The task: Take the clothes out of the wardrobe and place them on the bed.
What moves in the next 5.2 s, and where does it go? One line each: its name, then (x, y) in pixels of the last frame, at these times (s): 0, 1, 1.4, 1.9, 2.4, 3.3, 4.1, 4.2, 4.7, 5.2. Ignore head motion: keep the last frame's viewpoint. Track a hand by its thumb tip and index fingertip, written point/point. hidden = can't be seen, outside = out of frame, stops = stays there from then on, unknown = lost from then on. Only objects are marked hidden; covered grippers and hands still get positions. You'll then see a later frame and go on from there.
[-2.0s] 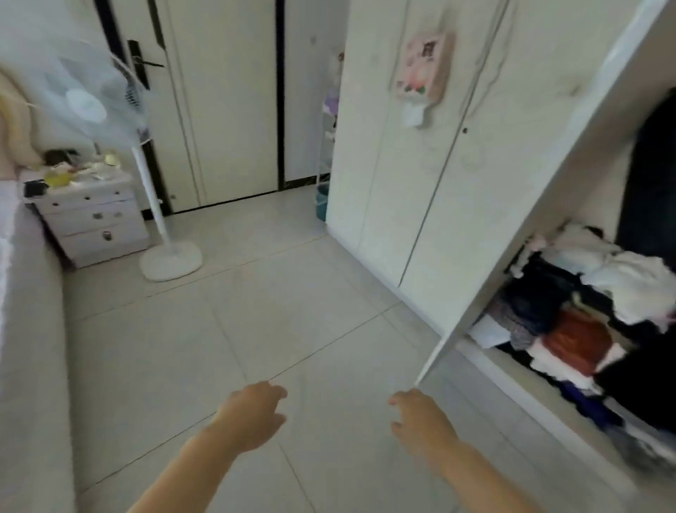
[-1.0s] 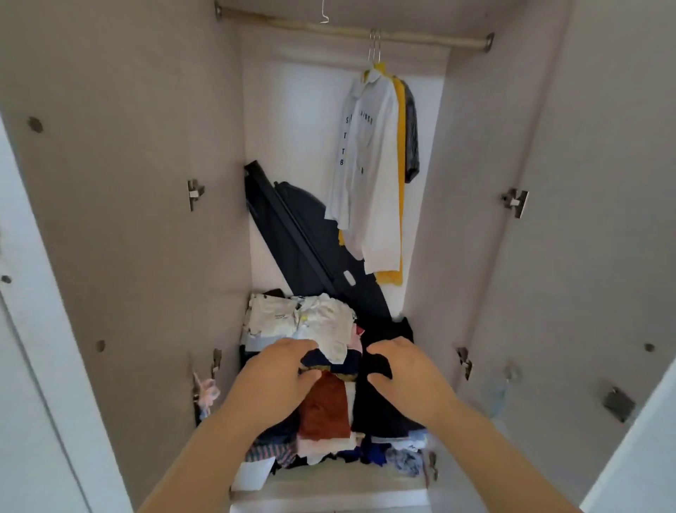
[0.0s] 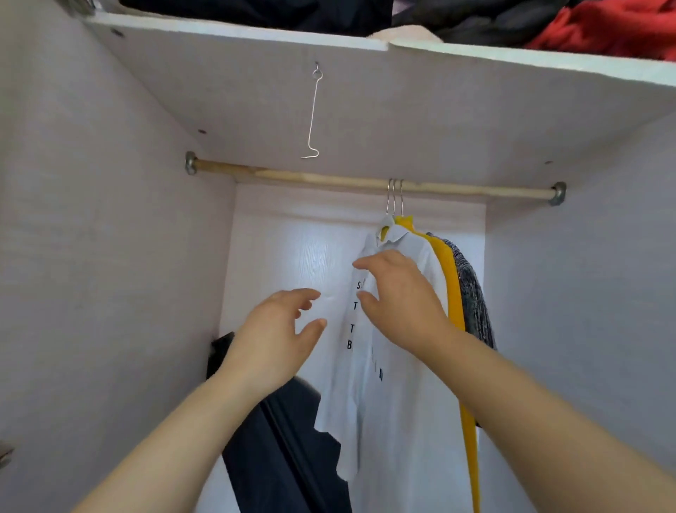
white lettered shirt on hanger: (393, 376) (369, 324) (313, 362) outside hidden hidden hidden hidden hidden hidden
left hand: (322, 311)/(321, 280) (330, 240)/(326, 218) (275, 260)/(264, 232) outside unknown
right hand: (358, 285)/(350, 254) (396, 217)/(397, 206) (328, 246)/(330, 230) outside unknown

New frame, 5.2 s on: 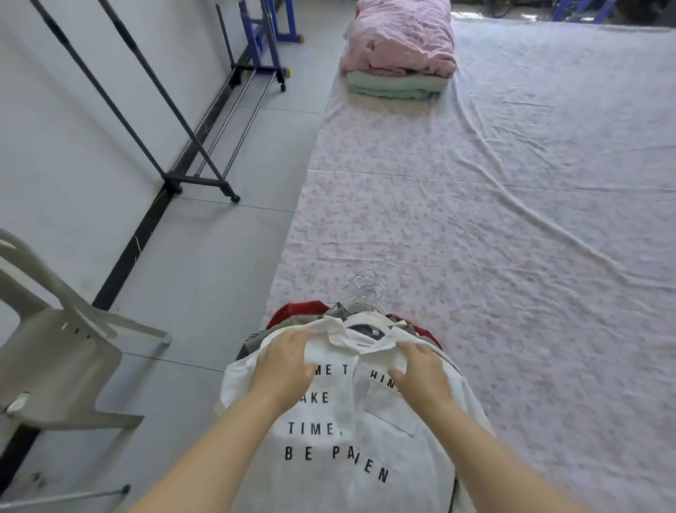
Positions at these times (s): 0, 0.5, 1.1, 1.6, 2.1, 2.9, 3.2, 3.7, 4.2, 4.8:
white lettered shirt on hanger: (351, 444) (368, 481) stops
left hand: (313, 353)/(310, 322) (335, 379)/(346, 358) outside unknown
right hand: (390, 366)/(396, 339) (416, 445)/(427, 414) outside unknown

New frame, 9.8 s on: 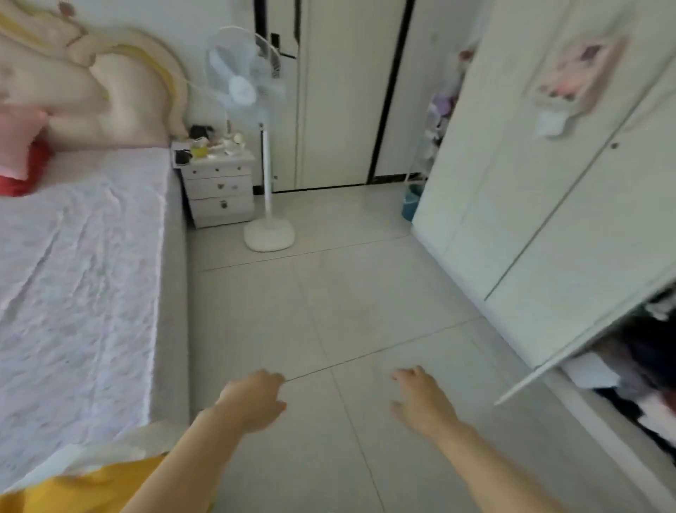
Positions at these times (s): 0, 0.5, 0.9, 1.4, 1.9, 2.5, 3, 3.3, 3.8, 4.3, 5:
left hand: (286, 396)/(285, 371) (654, 405)/(644, 385) outside outside outside outside outside outside outside outside outside
right hand: (390, 397)/(391, 371) outside outside outside outside outside outside outside outside outside outside

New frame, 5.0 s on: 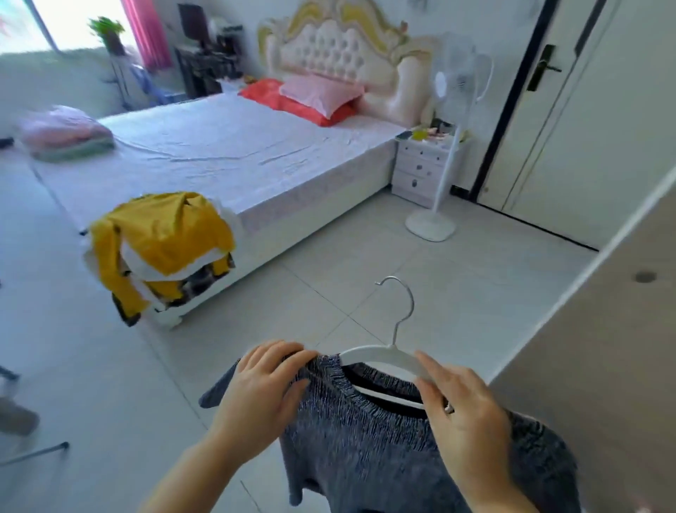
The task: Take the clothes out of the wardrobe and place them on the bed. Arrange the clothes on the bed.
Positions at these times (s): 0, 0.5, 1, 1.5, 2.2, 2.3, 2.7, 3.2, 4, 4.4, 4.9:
yellow sweater on hanger: (169, 233) (169, 233) (169, 233) (169, 233) (169, 233) (169, 233) (169, 233) (169, 233) (169, 233) (162, 211) (199, 179)
dark grey T-shirt on hanger: (380, 460) (278, 282) (280, 185) (260, 151) (242, 155) (241, 160) (243, 183) stops
left hand: (307, 377)/(312, 356) (221, 240)/(225, 231) (237, 168)/(234, 155) (228, 139)/(226, 127) (214, 145)/(211, 139) (211, 148)/(208, 144) (211, 167)/(204, 166) (182, 169)/(176, 168) (130, 199)/(123, 197) (129, 184)/(117, 179) (178, 153)/(175, 148)
right hand: (415, 385)/(418, 353) (292, 226)/(289, 205) (281, 143)/(274, 127) (260, 117)/(255, 103) (234, 129)/(228, 121) (230, 135)/(224, 128) (231, 165)/(227, 164) (206, 167)/(203, 167) (153, 202)/(150, 195) (154, 181)/(149, 169) (204, 152)/(204, 140)

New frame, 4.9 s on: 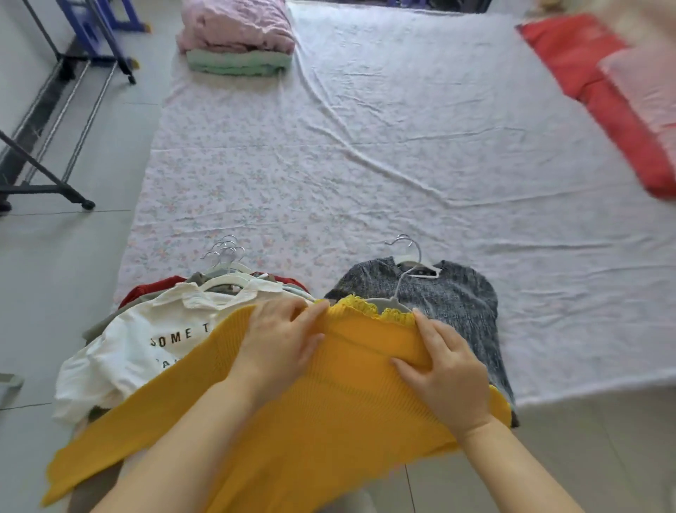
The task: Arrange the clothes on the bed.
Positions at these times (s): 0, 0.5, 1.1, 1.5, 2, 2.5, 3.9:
yellow sweater on hanger: (333, 413) outside outside outside (623, 295) (597, 321) (597, 321)
left hand: (318, 336)/(322, 305) outside outside outside (578, 244)/(566, 223) (550, 277)/(531, 259) (341, 469)/(306, 434)
right hand: (389, 357)/(414, 314) outside outside outside (612, 242)/(615, 215) (577, 282)/(571, 262) (410, 417)/(388, 371)

